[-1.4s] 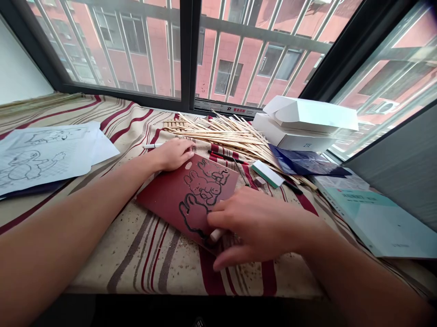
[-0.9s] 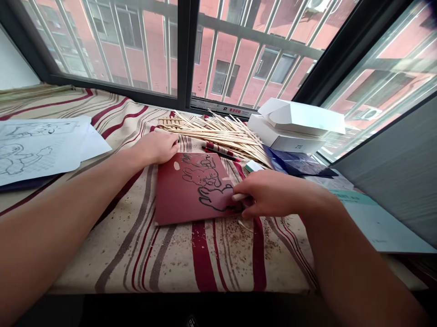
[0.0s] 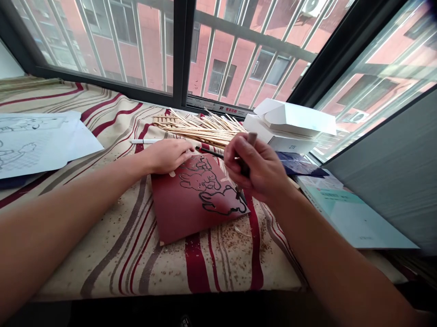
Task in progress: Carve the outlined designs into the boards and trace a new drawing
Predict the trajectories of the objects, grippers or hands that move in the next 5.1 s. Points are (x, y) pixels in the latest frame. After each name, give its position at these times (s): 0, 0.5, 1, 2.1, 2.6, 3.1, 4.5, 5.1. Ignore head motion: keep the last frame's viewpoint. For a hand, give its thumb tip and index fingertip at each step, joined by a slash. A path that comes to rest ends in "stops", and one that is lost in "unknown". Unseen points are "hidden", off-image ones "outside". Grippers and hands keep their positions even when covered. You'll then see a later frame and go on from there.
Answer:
wooden-handled carving knife: (245, 164) (221, 164) (216, 165) (200, 167) (203, 168) (200, 171) (220, 178) (218, 182)
left hand: (192, 154)/(193, 153) (198, 158)/(201, 155) (198, 160)/(201, 158) unknown
right hand: (233, 135)/(233, 158) (211, 148)/(208, 155) (209, 156)/(209, 159) (183, 152)/(193, 160) (191, 153)/(196, 158) (183, 155)/(190, 163) (217, 129)/(217, 146) (218, 138)/(221, 155)

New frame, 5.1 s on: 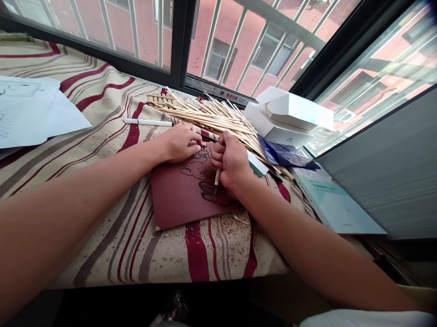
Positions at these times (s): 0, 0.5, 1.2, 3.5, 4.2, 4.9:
right hand: (223, 123)/(225, 140) (236, 100)/(233, 137) (240, 101)/(234, 138) (216, 108)/(214, 142) (229, 116)/(227, 143) (222, 122)/(222, 151)

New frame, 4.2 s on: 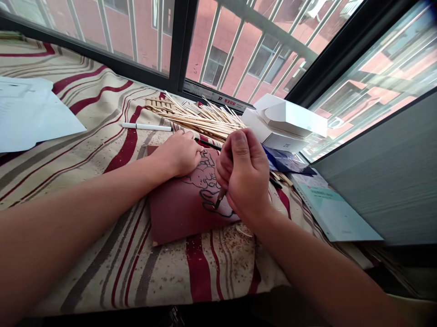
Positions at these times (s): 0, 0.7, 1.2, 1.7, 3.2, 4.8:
wooden-handled carving knife: (224, 185) (222, 189) (223, 190) (224, 192) (225, 187) (209, 181)
right hand: (234, 125)/(230, 152) (228, 132)/(227, 160) (217, 154)/(217, 179) (231, 144)/(225, 169) (234, 130)/(230, 156) (202, 120)/(209, 150)

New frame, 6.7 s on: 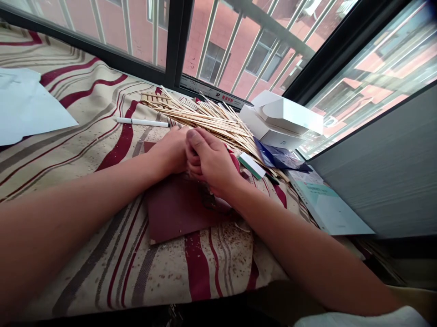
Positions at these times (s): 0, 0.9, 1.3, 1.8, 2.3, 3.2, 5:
wooden-handled carving knife: (203, 178) (222, 178) (225, 175) (221, 173) (214, 176) (243, 190) (225, 185)
right hand: (183, 118)/(196, 144) (236, 130)/(235, 144) (232, 109)/(230, 141) (229, 108)/(225, 143) (217, 118)/(218, 145) (245, 122)/(246, 159) (218, 110)/(225, 147)

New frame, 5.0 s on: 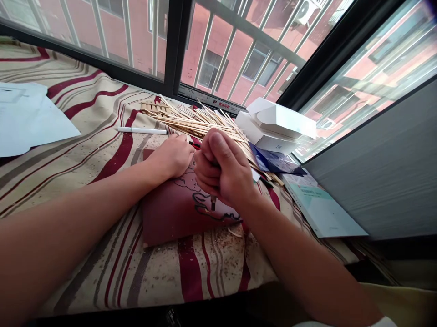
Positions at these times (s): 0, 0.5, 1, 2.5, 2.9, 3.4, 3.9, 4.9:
wooden-handled carving knife: (214, 191) (207, 188) (219, 222) (234, 172) (237, 172) (252, 171) (250, 173) hidden
white marker pen: (141, 130) (141, 130) (141, 130) (140, 130) (207, 116) (253, 142) (241, 142) (188, 114)
white eraser in green sleeve: (255, 174) (255, 174) (255, 174) hidden hidden hidden hidden (230, 177)
right hand: (206, 125)/(214, 156) (192, 125)/(200, 154) (186, 145)/(205, 169) (231, 127)/(230, 143) (222, 132)/(220, 132) (238, 135)/(241, 133) (229, 144)/(227, 141) (225, 188)/(217, 172)

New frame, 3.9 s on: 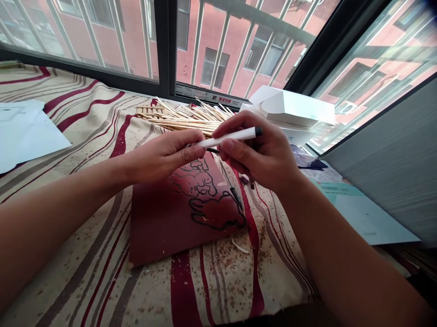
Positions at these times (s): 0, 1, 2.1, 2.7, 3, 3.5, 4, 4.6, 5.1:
wooden-handled carving knife: (250, 177) hidden (280, 212) (338, 207) (351, 213) (317, 224) (296, 208) (267, 186) hidden
white marker pen: hidden (158, 106) (164, 108) (164, 111) (165, 113) (164, 114) (180, 112) hidden hidden
white eraser in green sleeve: hidden (232, 180) (195, 204) (212, 188) (226, 185) (212, 212) (244, 170) (252, 177) hidden
left hand: (207, 152)/(200, 160) (176, 126)/(179, 139) (177, 129)/(181, 140) (180, 131)/(183, 141) (180, 132)/(183, 142) (181, 132)/(183, 142) (183, 133)/(185, 144) (195, 143)/(196, 143) (196, 155)/(197, 156)
right hand: (219, 143)/(218, 138) (226, 193)/(217, 174) (201, 215)/(188, 195) (219, 200)/(203, 190) (227, 197)/(215, 190) (230, 217)/(206, 203) (241, 169)/(228, 159) (237, 143)/(233, 151) (205, 197)/(216, 198)

